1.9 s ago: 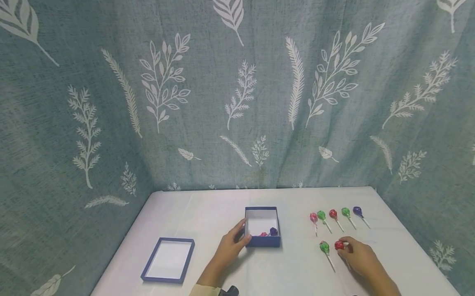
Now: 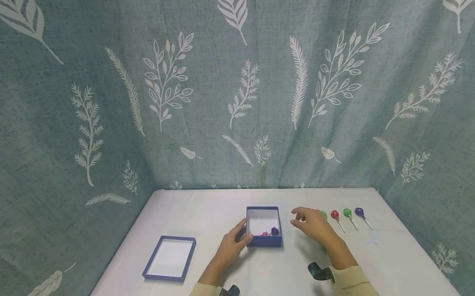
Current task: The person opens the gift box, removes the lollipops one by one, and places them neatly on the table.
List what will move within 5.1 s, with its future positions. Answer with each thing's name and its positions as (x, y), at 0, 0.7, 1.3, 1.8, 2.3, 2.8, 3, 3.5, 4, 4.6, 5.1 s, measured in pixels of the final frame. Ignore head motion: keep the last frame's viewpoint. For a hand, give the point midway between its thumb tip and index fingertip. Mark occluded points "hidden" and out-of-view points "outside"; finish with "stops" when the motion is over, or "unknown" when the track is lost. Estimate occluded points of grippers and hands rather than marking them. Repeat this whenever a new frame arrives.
purple lollipop: (275, 232) hidden hidden hidden hidden hidden (253, 223) (250, 222) (253, 221) (267, 217) (287, 218)
right hand: (285, 217) (259, 224) (256, 229) (253, 231) (251, 227) (252, 225) (249, 223) (244, 226) (246, 224) (257, 220) (274, 216)

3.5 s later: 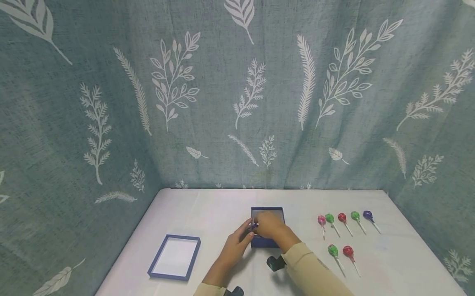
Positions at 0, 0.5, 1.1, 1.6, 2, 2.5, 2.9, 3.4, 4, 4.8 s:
purple lollipop: (255, 223) (258, 222) (272, 218) (292, 220) (308, 225) (332, 229) (348, 236) (360, 245) (363, 248) (363, 250)
right hand: (249, 227) (251, 224) (262, 220) (279, 217) (295, 225) (319, 228) (336, 233) (347, 240) (350, 244) (351, 238)

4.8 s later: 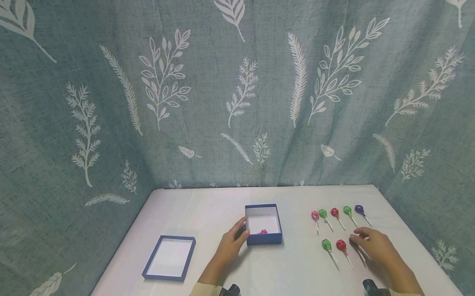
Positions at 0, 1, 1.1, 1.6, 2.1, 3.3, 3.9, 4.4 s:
right hand: (344, 232) (288, 215) (282, 215) (259, 219) (251, 223) (242, 224) (246, 225) (247, 213)

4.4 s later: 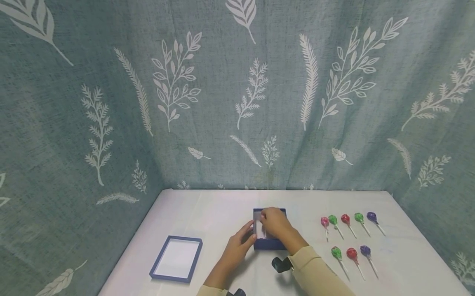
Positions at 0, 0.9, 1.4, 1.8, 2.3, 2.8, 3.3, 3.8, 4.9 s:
pink lollipop: hidden (287, 215) (308, 220) (327, 224) (351, 234) (369, 244) (377, 248) (380, 251) hidden
right hand: (254, 216) (277, 213) (299, 217) (318, 222) (341, 231) (357, 239) (365, 244) (368, 247) (360, 236)

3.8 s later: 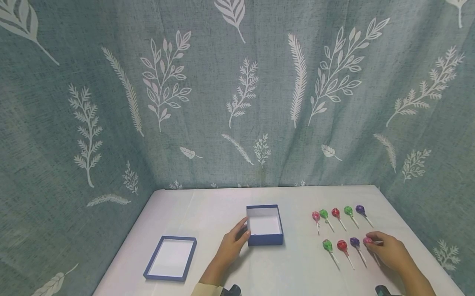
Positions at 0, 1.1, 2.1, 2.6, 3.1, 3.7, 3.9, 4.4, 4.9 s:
right hand: (357, 239) (349, 228) (279, 210) (258, 217) (249, 228) (244, 232) (244, 233) (245, 233) (249, 232)

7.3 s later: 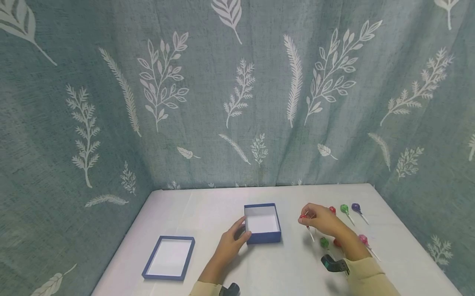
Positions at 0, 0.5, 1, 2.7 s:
red lollipop: (304, 219) (328, 221) (350, 225) (377, 235)
right hand: (293, 217) (314, 220) (336, 223) (364, 234)

